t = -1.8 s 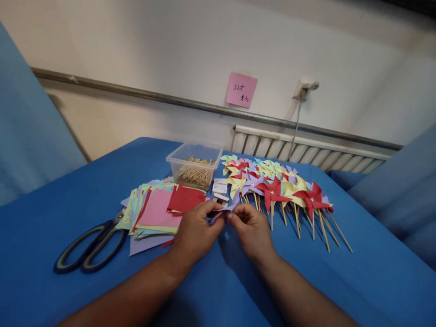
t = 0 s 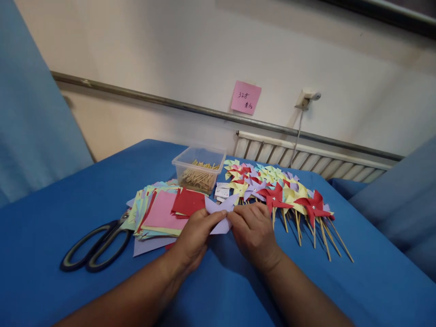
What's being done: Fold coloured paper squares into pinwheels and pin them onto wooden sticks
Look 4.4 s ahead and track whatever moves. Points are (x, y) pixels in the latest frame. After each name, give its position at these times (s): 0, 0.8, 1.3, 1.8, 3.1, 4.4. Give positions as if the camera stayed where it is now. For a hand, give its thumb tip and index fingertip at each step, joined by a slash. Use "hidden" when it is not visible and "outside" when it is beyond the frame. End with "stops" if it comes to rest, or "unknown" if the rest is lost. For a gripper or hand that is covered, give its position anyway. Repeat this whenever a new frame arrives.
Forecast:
light purple paper pinwheel: (222, 214) (232, 225) (241, 239) (241, 239) (231, 214) (231, 215)
thin wooden stick: hidden hidden hidden hidden (242, 232) (243, 243)
left hand: (229, 210)/(231, 214) (235, 226)/(236, 221) (241, 247)/(238, 242) (240, 247)/(237, 243) (236, 217)/(235, 216) (235, 218)/(234, 218)
right hand: (234, 221)/(225, 217) (229, 176)/(222, 173) (193, 148)/(196, 146) unknown

